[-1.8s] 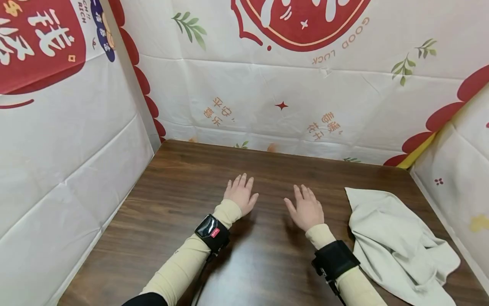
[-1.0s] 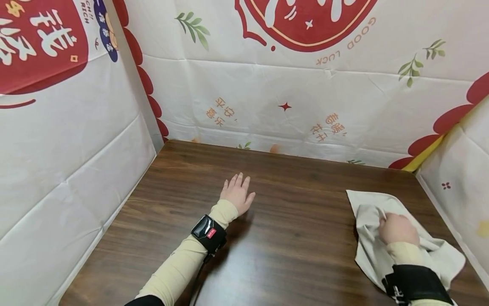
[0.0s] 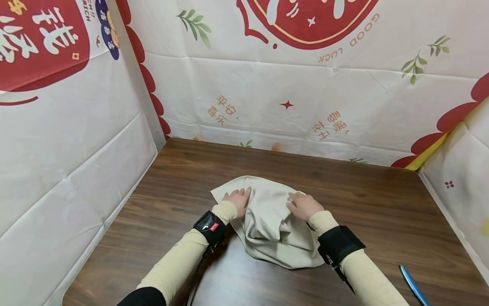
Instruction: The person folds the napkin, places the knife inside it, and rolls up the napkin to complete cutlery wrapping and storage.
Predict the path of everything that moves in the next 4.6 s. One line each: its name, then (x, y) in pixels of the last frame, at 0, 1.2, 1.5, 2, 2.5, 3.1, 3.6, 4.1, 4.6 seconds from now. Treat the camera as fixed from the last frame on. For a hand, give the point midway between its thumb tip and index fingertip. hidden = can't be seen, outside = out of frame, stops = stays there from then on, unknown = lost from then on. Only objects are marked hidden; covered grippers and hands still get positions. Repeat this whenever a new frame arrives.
cream cloth napkin: (271, 219) (274, 222) (278, 221) (288, 232) (286, 227) (286, 227) (288, 230) (296, 231) (299, 228)
left hand: (257, 198) (247, 201) (244, 203) (236, 198) (239, 194) (257, 192) (256, 187) (253, 201) (253, 200)
right hand: (293, 199) (305, 222) (312, 224) (341, 222) (331, 216) (304, 249) unknown

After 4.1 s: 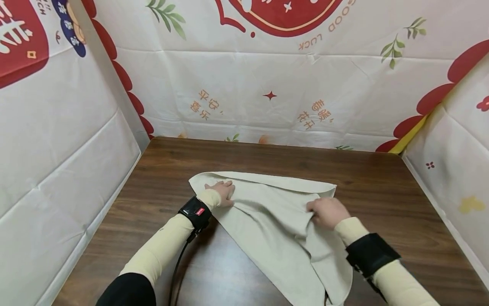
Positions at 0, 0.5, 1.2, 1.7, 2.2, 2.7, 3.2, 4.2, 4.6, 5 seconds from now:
cream cloth napkin: (284, 224) (287, 222) (281, 218) (276, 217) (277, 214) (275, 215) (274, 218) (272, 220) (274, 216) (276, 218)
left hand: (241, 197) (241, 196) (251, 215) (239, 214) (225, 198) (235, 193) (239, 234) (231, 260) (221, 262) (233, 219)
right hand: (320, 215) (347, 205) unknown

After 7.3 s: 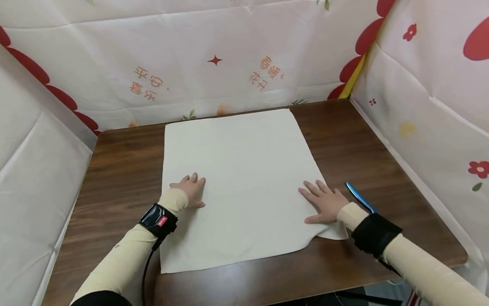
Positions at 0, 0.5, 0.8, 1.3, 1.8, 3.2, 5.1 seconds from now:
cream cloth napkin: (241, 183) (239, 187) (241, 185) (239, 181) (239, 181) (258, 176) (269, 159)
left hand: (212, 192) (212, 192) (211, 191) (185, 168) (175, 242) (212, 148) (210, 142)
right hand: (311, 204) (333, 236) unknown

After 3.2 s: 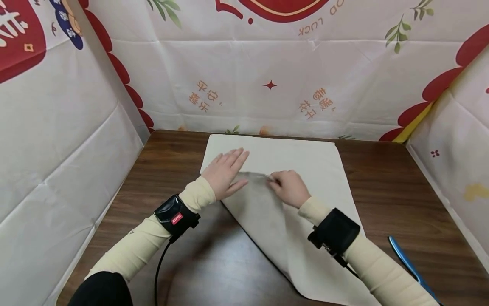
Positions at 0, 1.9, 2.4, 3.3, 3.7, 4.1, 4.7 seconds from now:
cream cloth napkin: (294, 204) (304, 183) (303, 176) (288, 176) (276, 190) (266, 202) (263, 201)
left hand: (256, 168) (252, 160) (264, 160) (246, 185) (234, 210) (227, 228) (211, 216)
right hand: (276, 185) (343, 146) (323, 180) (311, 188) (302, 196) (297, 205) unknown

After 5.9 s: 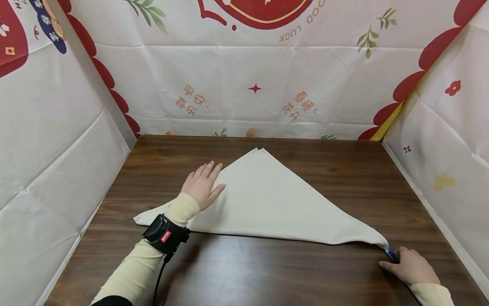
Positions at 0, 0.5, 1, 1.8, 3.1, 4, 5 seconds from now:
shiny blue knife: (394, 258) hidden hidden (251, 217) (245, 225) (239, 224) (239, 224)
left hand: (230, 174) (237, 173) (237, 173) (212, 168) (184, 188) (161, 202) (227, 188)

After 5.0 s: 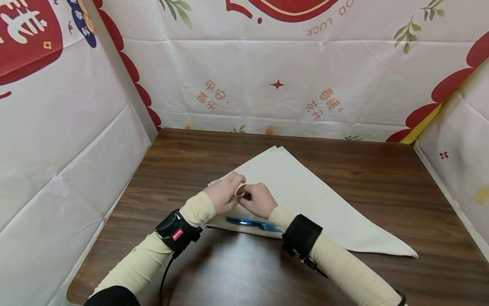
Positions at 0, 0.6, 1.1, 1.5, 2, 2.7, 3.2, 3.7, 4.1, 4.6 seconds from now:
cream cloth napkin: (283, 197) (284, 199) (286, 201) (291, 200) (289, 202) (290, 202) (294, 201) (288, 194) (289, 198) (276, 197)
left hand: (247, 187) (224, 166) (229, 166) (265, 179) (266, 180) (264, 180) (291, 192) (323, 205) (300, 197) (249, 201)
right hand: (248, 198) (296, 218) (311, 232) (312, 234) (414, 240) (414, 231) (354, 197) (324, 197) (326, 194) (346, 175)

